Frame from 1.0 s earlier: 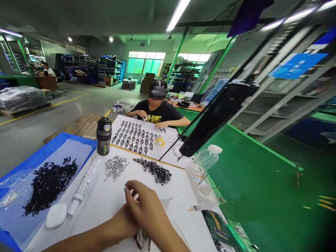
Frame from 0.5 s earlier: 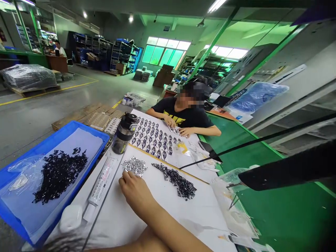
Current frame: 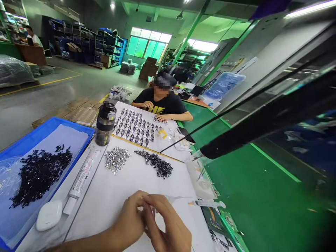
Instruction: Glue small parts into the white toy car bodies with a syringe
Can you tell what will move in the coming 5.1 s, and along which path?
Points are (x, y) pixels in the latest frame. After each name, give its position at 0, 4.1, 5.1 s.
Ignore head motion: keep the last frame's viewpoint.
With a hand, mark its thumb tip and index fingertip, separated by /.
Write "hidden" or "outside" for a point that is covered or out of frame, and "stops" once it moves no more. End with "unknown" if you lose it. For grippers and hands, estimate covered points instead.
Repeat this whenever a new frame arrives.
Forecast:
white toy car body: hidden (148, 215) (148, 225)
small white glue bottle: (171, 200) (215, 245) (168, 202)
right hand: (147, 207)/(144, 196) (205, 227)/(202, 232) (238, 186)/(235, 183)

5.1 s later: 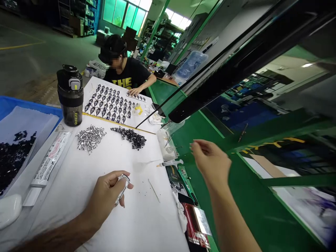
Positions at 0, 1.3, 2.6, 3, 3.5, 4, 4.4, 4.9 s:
white toy car body: (122, 189) (121, 186) (121, 188) (121, 190) (122, 191) (127, 197) (127, 196) (126, 193)
clear syringe: (171, 163) (171, 163) (171, 163) (171, 163) (171, 163) (203, 174) (162, 182) (159, 187)
left hand: (128, 177)/(130, 176) (126, 175)/(127, 173) (125, 178)/(127, 176) (126, 178)/(127, 178) (129, 178)/(125, 175) (140, 190)/(132, 182) (142, 194)/(133, 182) (139, 197)/(134, 183)

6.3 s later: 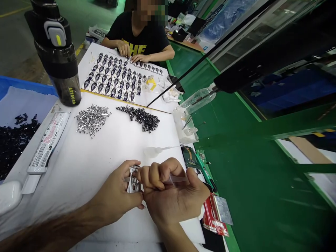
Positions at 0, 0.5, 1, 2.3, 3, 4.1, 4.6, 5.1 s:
clear syringe: (168, 180) (168, 181) (167, 183) (172, 183) (170, 182) hidden (200, 160) (200, 160)
left hand: (147, 199)/(143, 165) (144, 198)/(142, 166) (142, 198)/(141, 166) (141, 201)/(147, 167) (140, 201)/(147, 168) stops
right hand: (195, 164)/(168, 184) (192, 164)/(166, 184) (186, 166)/(160, 184) (194, 166)/(173, 183) (190, 164)/(170, 182) unknown

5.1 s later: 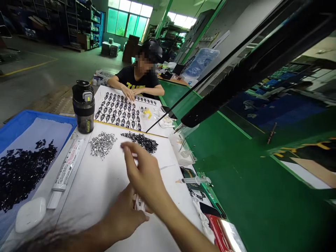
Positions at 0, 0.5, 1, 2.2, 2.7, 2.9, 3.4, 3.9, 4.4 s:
white toy car body: (141, 198) (140, 197) (139, 194) (139, 181) (139, 177) (144, 178) (153, 191) (160, 194) (155, 189)
small black plastic part: hidden hidden (130, 147) (139, 180) (138, 177) (145, 179) hidden hidden hidden
right hand: (129, 154)/(122, 149) (128, 143)/(133, 140) (131, 150)/(126, 147) (148, 195)/(142, 181) (145, 193)/(141, 176) (149, 190)/(151, 172) (158, 194)/(160, 186) (165, 197)/(173, 180) (159, 191)/(164, 175)

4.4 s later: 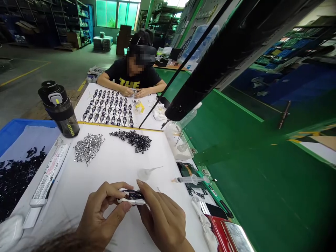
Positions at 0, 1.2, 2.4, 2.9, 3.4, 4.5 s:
white toy car body: (133, 197) (136, 198) (126, 197) (126, 198) (127, 200) (133, 209)
left hand: (127, 200)/(124, 201) (129, 206)/(127, 198) (120, 197)/(124, 200) (117, 197)/(123, 204) (116, 196)/(122, 202) (117, 207)/(125, 209)
right hand: (141, 197)/(143, 179) (144, 198)/(141, 188) (133, 200)/(129, 187) (135, 200)/(131, 190) (134, 202)/(131, 190) (135, 218)/(134, 197)

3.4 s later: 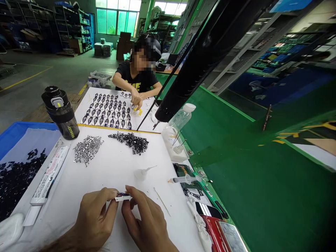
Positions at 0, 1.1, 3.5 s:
white toy car body: (122, 197) (127, 205) hidden
left hand: (113, 194)/(118, 199) (113, 204)/(120, 204) unknown
right hand: (130, 199)/(127, 188) (129, 213)/(129, 193) unknown

